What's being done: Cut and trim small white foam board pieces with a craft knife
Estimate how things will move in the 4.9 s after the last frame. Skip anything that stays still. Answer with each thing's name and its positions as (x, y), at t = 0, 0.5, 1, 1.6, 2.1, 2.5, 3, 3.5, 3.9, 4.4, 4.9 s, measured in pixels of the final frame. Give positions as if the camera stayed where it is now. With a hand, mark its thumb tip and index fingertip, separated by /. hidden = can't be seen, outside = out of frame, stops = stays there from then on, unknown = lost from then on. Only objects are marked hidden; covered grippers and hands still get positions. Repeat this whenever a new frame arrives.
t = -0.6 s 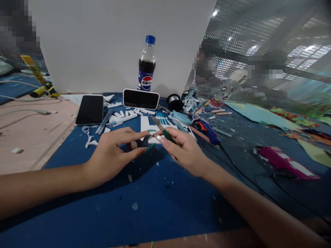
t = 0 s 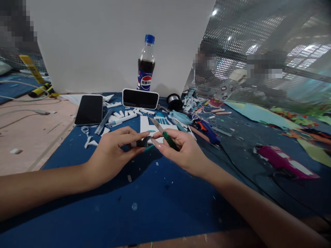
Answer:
green-handled craft knife: (165, 135) (165, 134) (165, 136) (167, 133) (169, 129) (167, 132) (166, 130) (161, 134) stops
small curved white foam board piece: (143, 142) (144, 142) (145, 142) (148, 142) (150, 141) (148, 142) (147, 140) (147, 144) stops
left hand: (141, 146)/(150, 133) (142, 146)/(150, 135) (143, 147)/(152, 133) (146, 149)/(153, 132) (144, 147)/(156, 128) (148, 155)/(157, 131) (149, 153)/(151, 133) (150, 157)/(152, 138) (150, 157)/(150, 140) stops
right hand: (156, 145)/(153, 142) (158, 139)/(155, 141) (155, 142)/(154, 142) (157, 137)/(156, 139) (159, 134)/(160, 137) (158, 136)/(156, 138) (171, 127)/(167, 140) (165, 132)/(165, 142) (164, 133)/(163, 142) stops

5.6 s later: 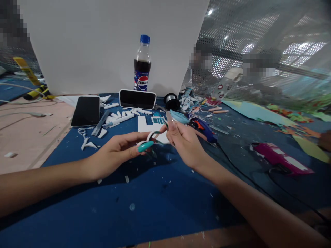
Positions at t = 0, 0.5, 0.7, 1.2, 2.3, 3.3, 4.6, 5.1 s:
green-handled craft knife: (169, 127) (161, 128) (162, 128) (164, 129) (162, 134) (157, 134) stops
small curved white foam board piece: (148, 139) (146, 141) (147, 141) (147, 142) (144, 137) (142, 138) stops
left hand: (147, 147)/(156, 136) (143, 133)/(152, 134) (143, 134)/(150, 135) (143, 135)/(152, 134) (145, 149)/(148, 132) (145, 145)/(147, 132) (145, 149)/(147, 134) (145, 146)/(149, 133)
right hand: (169, 121)/(163, 135) (156, 129)/(162, 144) (156, 129)/(162, 144) (155, 130)/(160, 144) (159, 130)/(164, 145) (158, 132)/(164, 148) (158, 133)/(163, 148) (156, 135)/(161, 148)

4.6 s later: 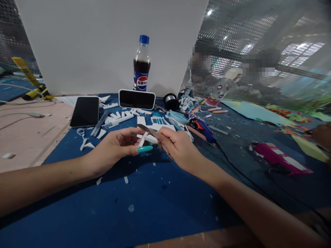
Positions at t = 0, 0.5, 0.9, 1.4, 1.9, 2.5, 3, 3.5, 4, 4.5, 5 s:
green-handled craft knife: (156, 134) (156, 136) (163, 128) (161, 137) (160, 144) (161, 142) (159, 147) (177, 120) (164, 140) (160, 152) (162, 160)
left hand: (145, 149)/(147, 135) (144, 147)/(148, 134) (143, 135)/(149, 132) (138, 130)/(142, 139) (140, 132)/(145, 135) (141, 133)/(146, 137) (142, 133)/(148, 137) (141, 131)/(146, 134) (139, 129)/(145, 135) (141, 132)/(144, 140) (144, 136)/(147, 140)
right hand: (157, 134)/(162, 148) (156, 135)/(161, 149) (162, 129)/(163, 137) (153, 150)/(153, 149) (157, 147)/(146, 136) (155, 151)/(150, 150) (156, 151)/(146, 142) (164, 125)/(167, 133) (155, 151)/(160, 157) (157, 155)/(146, 149) (158, 155)/(150, 147)

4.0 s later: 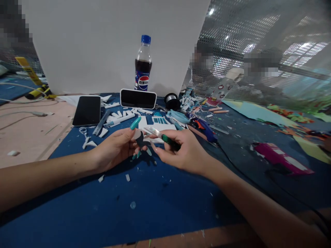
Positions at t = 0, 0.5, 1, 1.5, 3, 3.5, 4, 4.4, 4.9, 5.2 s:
green-handled craft knife: (165, 138) (161, 151) (163, 158) (169, 127) (158, 134) (159, 141) (162, 129) stops
small curved white foam board piece: (141, 138) (143, 140) (145, 143) (146, 136) (145, 139) (146, 138) (143, 135) (145, 137) (148, 140) (147, 138)
left hand: (140, 128)/(146, 134) (143, 130)/(146, 138) (146, 135)/(148, 139) (147, 150)/(151, 131) (147, 148)/(149, 136) (146, 148)/(150, 132) (143, 133)/(147, 131) (142, 128)/(148, 136) (142, 140)/(152, 131) (147, 151)/(150, 128)
right hand: (157, 150)/(161, 155) (158, 153)/(148, 148) (159, 154)/(151, 146) (160, 128)/(171, 142) (158, 133)/(168, 146) (155, 136)/(166, 149) (165, 127)/(169, 144) (156, 133)/(155, 136) (162, 129)/(161, 139) (161, 131)/(163, 141)

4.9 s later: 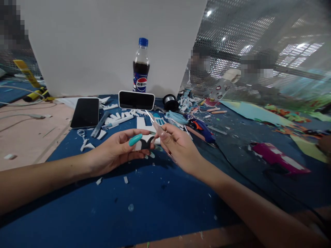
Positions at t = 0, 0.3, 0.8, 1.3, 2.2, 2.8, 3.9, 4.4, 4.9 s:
green-handled craft knife: (160, 130) (159, 130) (154, 139) (151, 143) (175, 121) (177, 122) (178, 119) (168, 131) (154, 143)
small curved white foam board piece: (146, 142) (145, 140) (141, 137) (140, 135) (138, 135) (140, 135) (143, 139) (141, 138) (140, 135)
left hand: (139, 142)/(149, 133) (144, 153)/(148, 130) (144, 149)/(145, 132) (143, 146)/(139, 133) (144, 142)/(139, 133) (145, 143)/(144, 132) (138, 149)/(152, 136) (143, 148)/(147, 137) (142, 150)/(142, 133)
right hand: (159, 130)/(159, 140) (158, 132)/(160, 142) (161, 135)/(159, 143) (153, 144)/(158, 148) (180, 108)/(177, 136) (185, 106)/(181, 138) (164, 135)/(181, 134) (160, 137)/(168, 141) (155, 142)/(160, 149)

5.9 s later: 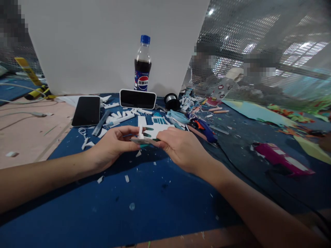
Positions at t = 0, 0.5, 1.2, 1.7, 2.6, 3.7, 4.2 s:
small curved white foam board piece: (141, 134) (145, 145) (141, 136) (141, 137) (142, 138) (142, 140) (145, 140)
left hand: (144, 147)/(143, 131) (146, 156)/(143, 142) (143, 150)/(143, 134) (142, 151)/(139, 136) (142, 153)/(144, 135) (143, 153)/(144, 138) (145, 152)/(148, 135)
right hand: (155, 141)/(161, 147) (156, 143)/(161, 150) (156, 141)/(160, 150) (155, 143)/(163, 152) (155, 144)/(162, 154) (153, 146)/(160, 153) (158, 137)/(162, 149)

